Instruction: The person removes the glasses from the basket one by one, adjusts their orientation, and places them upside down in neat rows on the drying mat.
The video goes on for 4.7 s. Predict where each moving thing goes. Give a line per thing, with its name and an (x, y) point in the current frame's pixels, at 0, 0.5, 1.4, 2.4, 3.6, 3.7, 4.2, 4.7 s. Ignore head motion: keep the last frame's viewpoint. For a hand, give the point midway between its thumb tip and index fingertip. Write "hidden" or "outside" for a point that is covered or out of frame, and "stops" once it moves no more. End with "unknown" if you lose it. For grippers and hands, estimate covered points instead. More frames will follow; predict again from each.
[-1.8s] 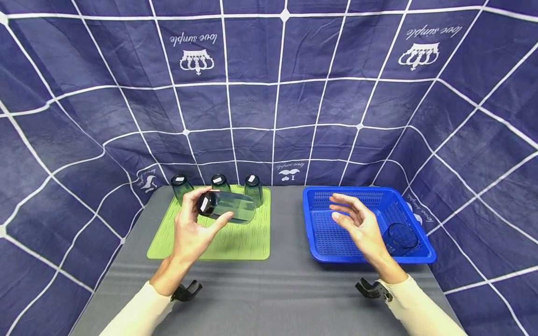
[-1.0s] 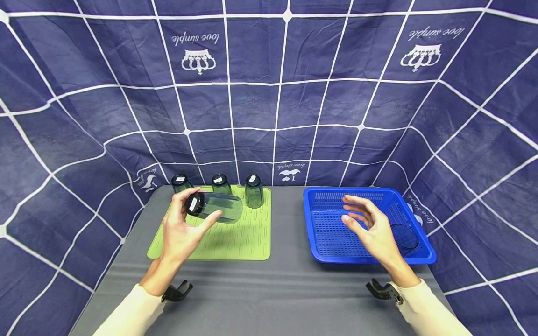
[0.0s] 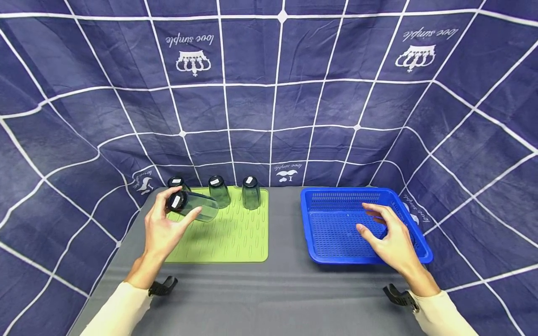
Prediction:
dark translucent drinking glass: (193, 205) (184, 206) (175, 210) (171, 214) (171, 214) (171, 213) stops
left hand: (183, 199) (174, 199) (168, 202) (164, 207) (163, 206) (162, 205) (163, 206) (157, 206)
right hand: (359, 219) (368, 223) (378, 228) (388, 232) (388, 235) (389, 235) (391, 237) (387, 235)

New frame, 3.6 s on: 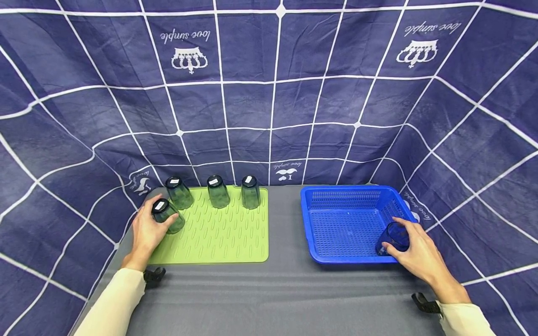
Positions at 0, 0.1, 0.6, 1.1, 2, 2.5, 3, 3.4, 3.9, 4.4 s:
dark translucent drinking glass: (393, 239) (393, 239) (394, 241) (391, 240) (385, 235) (377, 229) (364, 222) (354, 219) (344, 217) (332, 216)
left hand: (161, 207) (160, 206) (160, 207) (155, 207) (162, 203) (172, 204) (188, 206) (198, 208) (209, 210) (220, 212)
right hand: (390, 234) (390, 234) (393, 236) (389, 234) (383, 229) (374, 222) (361, 217) (352, 213) (344, 212) (333, 209)

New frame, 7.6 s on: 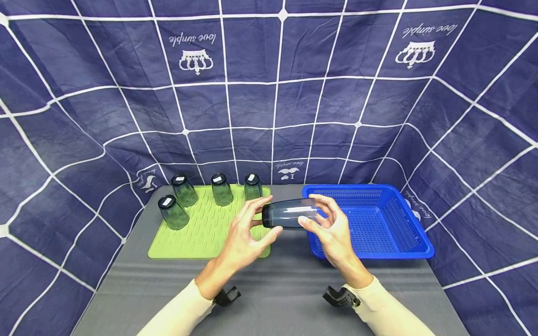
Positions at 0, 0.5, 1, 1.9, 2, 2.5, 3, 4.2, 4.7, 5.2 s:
dark translucent drinking glass: (290, 213) (286, 214) (285, 215) (283, 217) (282, 218) (275, 219) (267, 223) (255, 217) (245, 212) (233, 207)
left hand: (274, 215) (277, 215) (276, 217) (272, 217) (270, 217) (261, 216) (253, 215) (246, 208) (234, 203) (224, 198)
right hand: (304, 210) (299, 211) (297, 212) (295, 215) (294, 215) (287, 218) (277, 226) (276, 223) (282, 222) (295, 218)

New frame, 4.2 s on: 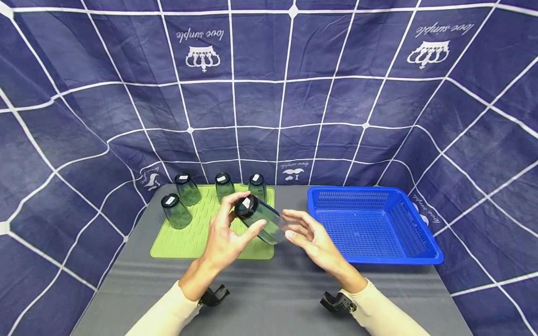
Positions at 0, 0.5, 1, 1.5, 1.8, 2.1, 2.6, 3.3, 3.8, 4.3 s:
dark translucent drinking glass: (261, 219) (251, 214) (238, 208) (233, 207) (229, 207) (225, 206) (221, 207) stops
left hand: (252, 209) (240, 204) (229, 199) (224, 197) (220, 196) (217, 196) (214, 196) stops
right hand: (282, 225) (289, 224) (302, 220) (315, 218) (320, 216) (323, 216) (328, 217) (332, 219) stops

